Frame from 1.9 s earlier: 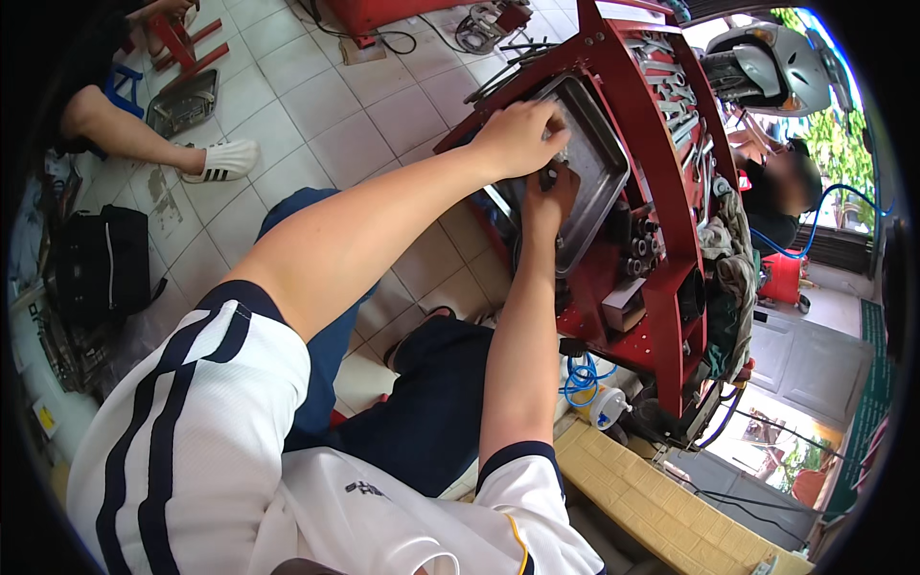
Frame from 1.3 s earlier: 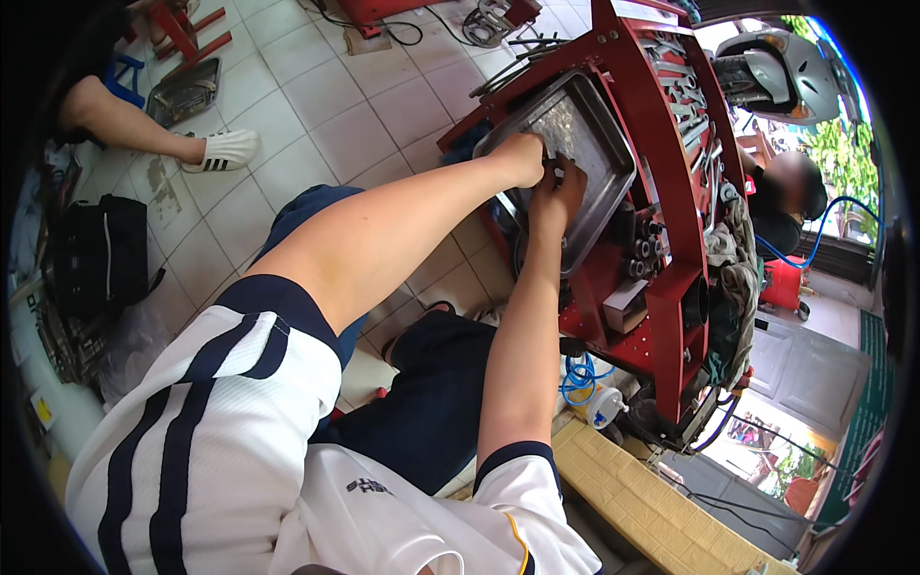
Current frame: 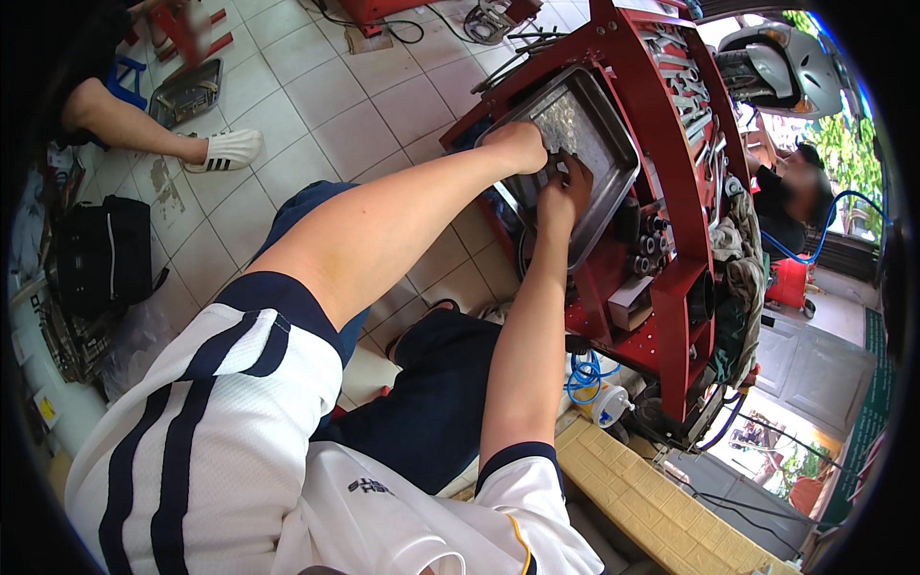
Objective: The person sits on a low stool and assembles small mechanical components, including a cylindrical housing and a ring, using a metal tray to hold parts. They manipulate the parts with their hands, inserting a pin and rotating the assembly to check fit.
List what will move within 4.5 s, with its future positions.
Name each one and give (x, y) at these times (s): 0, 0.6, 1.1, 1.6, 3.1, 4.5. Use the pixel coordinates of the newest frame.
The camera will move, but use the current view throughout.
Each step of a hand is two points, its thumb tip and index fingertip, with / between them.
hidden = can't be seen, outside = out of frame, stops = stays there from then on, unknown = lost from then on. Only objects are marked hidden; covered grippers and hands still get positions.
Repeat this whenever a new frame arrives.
dark metal ring housing with bolts: (555, 162) (554, 162) (558, 167) (579, 170) (573, 166) (579, 163)
left hand: (533, 156)/(535, 153) (526, 151)/(536, 151) (539, 160)/(546, 153) (587, 136)/(580, 175) (587, 157)/(576, 161) (589, 161)/(579, 154)
right hand: (561, 174)/(562, 155) (562, 177)/(559, 156) (562, 179)/(566, 160) (585, 178)/(598, 169) (586, 186)/(567, 193) (593, 187)/(585, 181)

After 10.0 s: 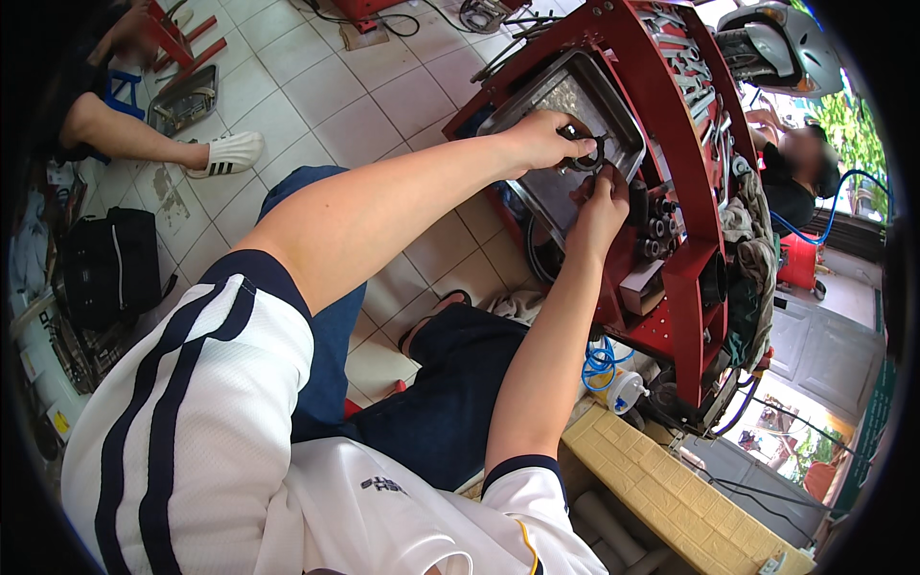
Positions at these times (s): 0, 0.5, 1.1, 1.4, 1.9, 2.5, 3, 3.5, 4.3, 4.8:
right hand: (606, 167)/(603, 162) (609, 167)/(609, 158) (597, 163)/(608, 155) (598, 161)/(617, 151) (598, 162)/(611, 153) (588, 160)/(594, 150) (569, 177)/(576, 174) (599, 174)/(591, 170) (582, 160)/(575, 140) (582, 161)/(578, 140)

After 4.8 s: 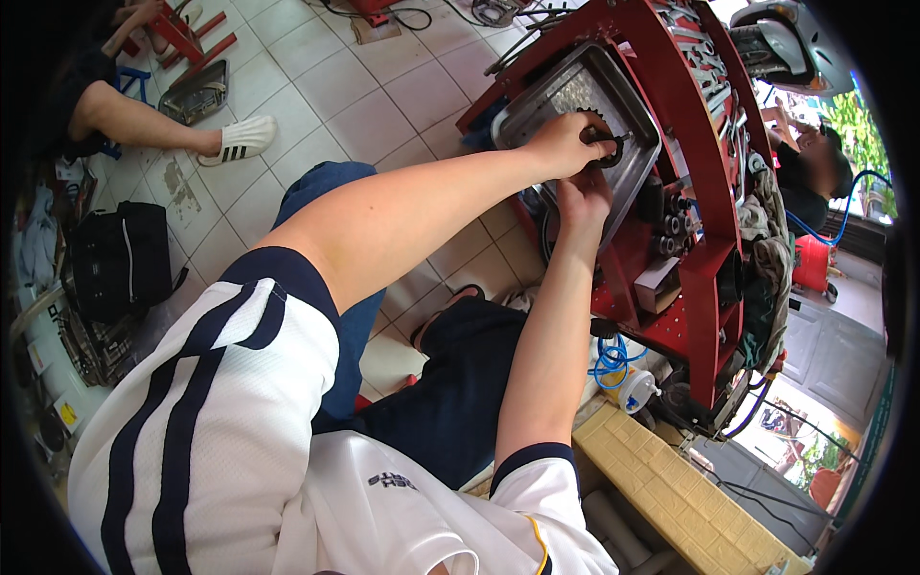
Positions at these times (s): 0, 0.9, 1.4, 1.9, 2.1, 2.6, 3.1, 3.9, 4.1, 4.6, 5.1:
dark metal ring housing with bolts: (604, 147) (592, 114) (592, 115) (603, 132) (609, 143) (606, 148) (604, 128) (612, 138) stops
left hand: (614, 149)/(605, 133) (602, 110)/(593, 107) (602, 108)/(594, 104) (602, 102)/(610, 125) (615, 109)/(611, 135) (618, 153)/(598, 139) (609, 124)/(597, 122) (609, 139)/(600, 128) (612, 136)/(603, 126) (608, 139)/(600, 128) (605, 145)/(596, 129)
right hand: (598, 157)/(594, 136) (590, 169)/(573, 176) (619, 172)/(605, 172) (592, 141)/(618, 135) (596, 151)/(625, 144) (614, 176)/(623, 130) (623, 157)/(645, 148) (589, 151)/(590, 154) (592, 156)/(590, 161) (607, 158)/(599, 155) (608, 161)/(617, 153)

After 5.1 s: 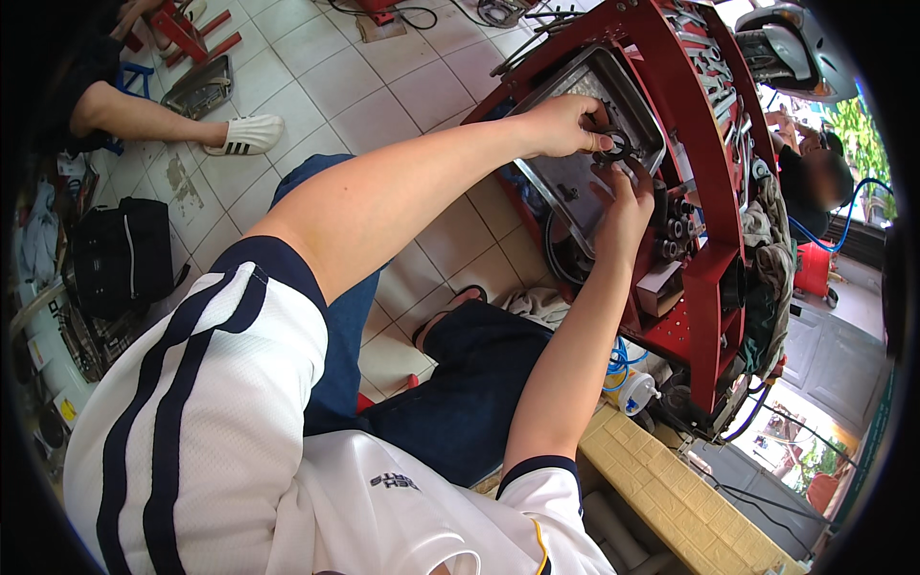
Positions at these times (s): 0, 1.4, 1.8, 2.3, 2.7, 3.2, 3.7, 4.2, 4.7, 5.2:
right hand: (614, 164)/(623, 156) (613, 167)/(621, 155) (619, 167)/(630, 150) (612, 168)/(622, 152) (629, 177)/(642, 162) (621, 161)/(620, 153) (615, 160)/(628, 149) (621, 159)/(625, 151) (617, 158)/(621, 151) (624, 160)/(619, 152)

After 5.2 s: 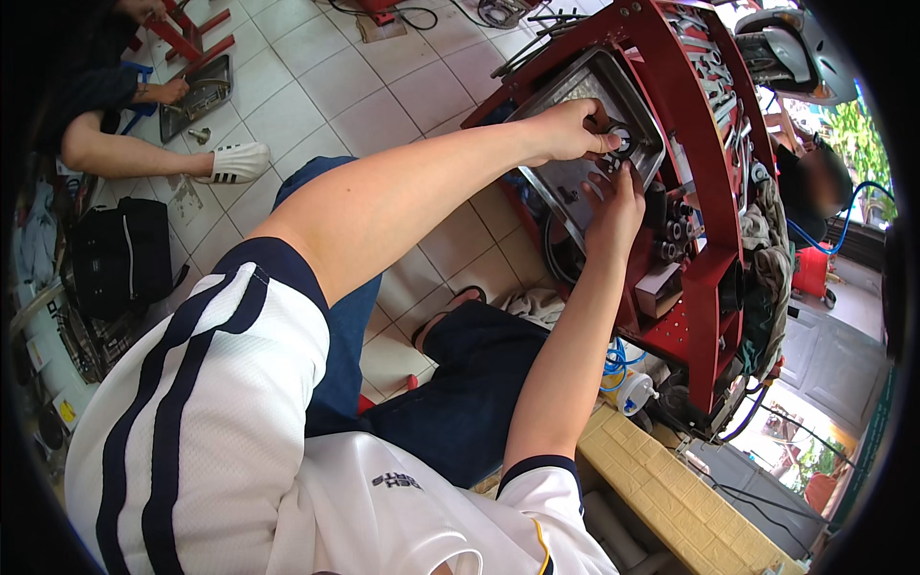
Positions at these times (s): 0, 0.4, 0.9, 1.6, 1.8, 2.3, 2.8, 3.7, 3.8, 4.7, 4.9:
dark metal ring housing with bolts: (617, 142) (617, 138) (622, 139) (622, 158) (620, 153) (620, 155) (620, 161) (617, 155) (618, 156) (620, 167) (618, 154)
left hand: (620, 142)/(609, 135) (621, 140)/(608, 133) (624, 140)/(609, 133) (622, 164)/(611, 148) (621, 159)/(610, 145) (619, 162)/(606, 146) (619, 169)/(606, 152) (618, 166)/(602, 147) (617, 167)/(602, 148) (619, 176)/(605, 157) (619, 165)/(599, 145)
right hand: (623, 163)/(618, 155) (618, 159)/(626, 154) (621, 162)/(643, 157) (601, 170)/(631, 162) (603, 169)/(632, 159) (601, 165)/(631, 156) (597, 173)/(627, 163) (601, 172)/(596, 168) stops

